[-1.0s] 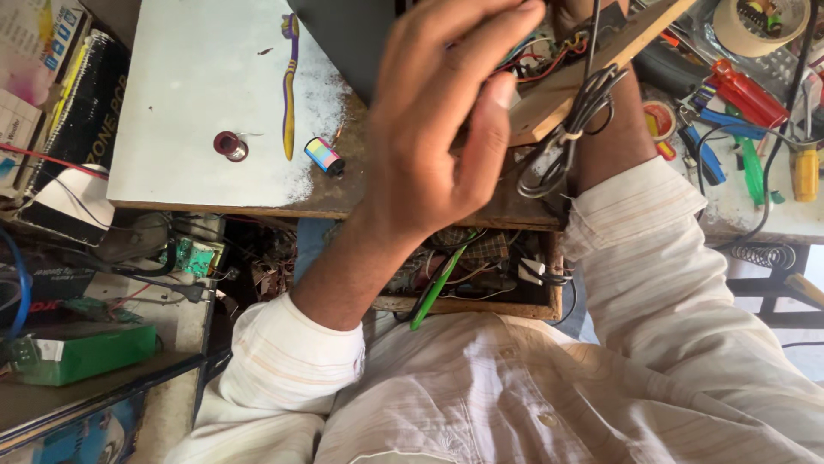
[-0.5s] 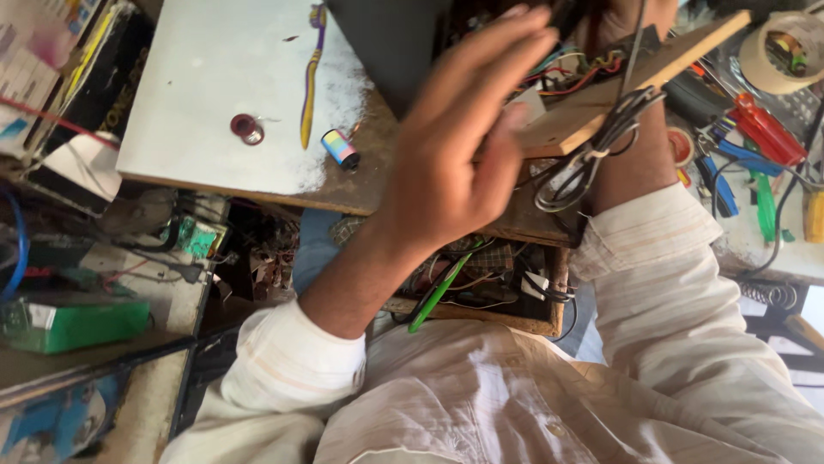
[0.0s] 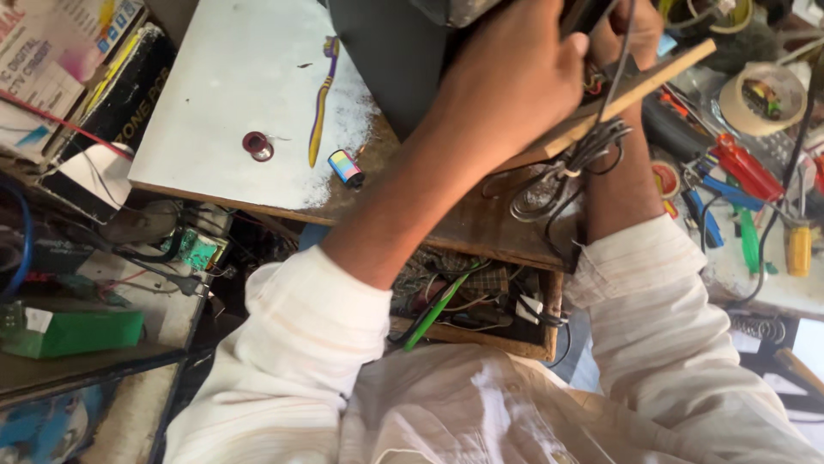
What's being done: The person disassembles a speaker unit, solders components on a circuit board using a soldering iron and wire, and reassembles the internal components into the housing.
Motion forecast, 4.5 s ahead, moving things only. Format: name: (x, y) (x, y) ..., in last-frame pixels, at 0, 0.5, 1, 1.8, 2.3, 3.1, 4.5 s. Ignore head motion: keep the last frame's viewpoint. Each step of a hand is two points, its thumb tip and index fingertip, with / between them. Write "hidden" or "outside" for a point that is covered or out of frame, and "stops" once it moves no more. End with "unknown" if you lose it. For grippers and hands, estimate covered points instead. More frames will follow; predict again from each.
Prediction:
speaker back panel with wooden edge and circuit board: (612, 103) (613, 86) (623, 98) (637, 19) (584, 44) (551, 45) (551, 49)
left hand: (587, 39)/(575, 7) (578, 6)/(567, 15) (515, 93)/(543, 60) (524, 94)/(511, 83) (523, 89)/(504, 76) (486, 140)/(420, 53) (532, 38)/outside
right hand: outside (577, 3)/(582, 5) (594, 15)/outside (738, 8)/outside (596, 48)/outside (555, 89)/(573, 0) (527, 121)/(541, 73)

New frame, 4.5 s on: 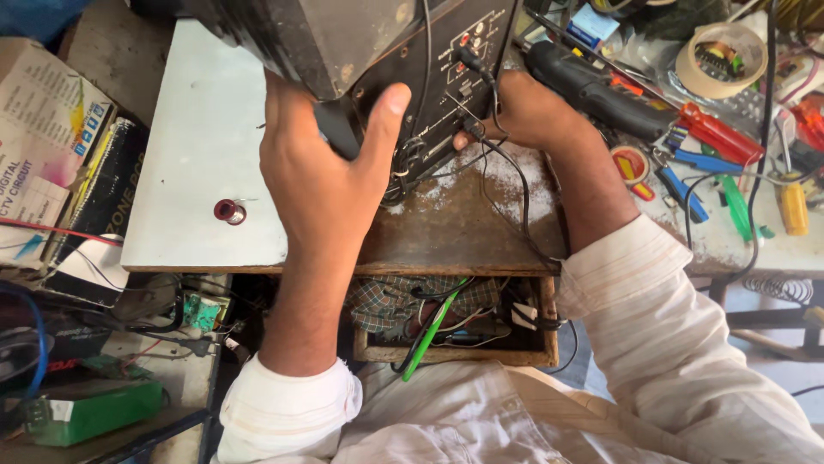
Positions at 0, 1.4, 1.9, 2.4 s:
left hand: (400, 96)/(328, 60) outside unknown
right hand: (460, 145)/(466, 95) (473, 152)/(486, 111) outside unknown

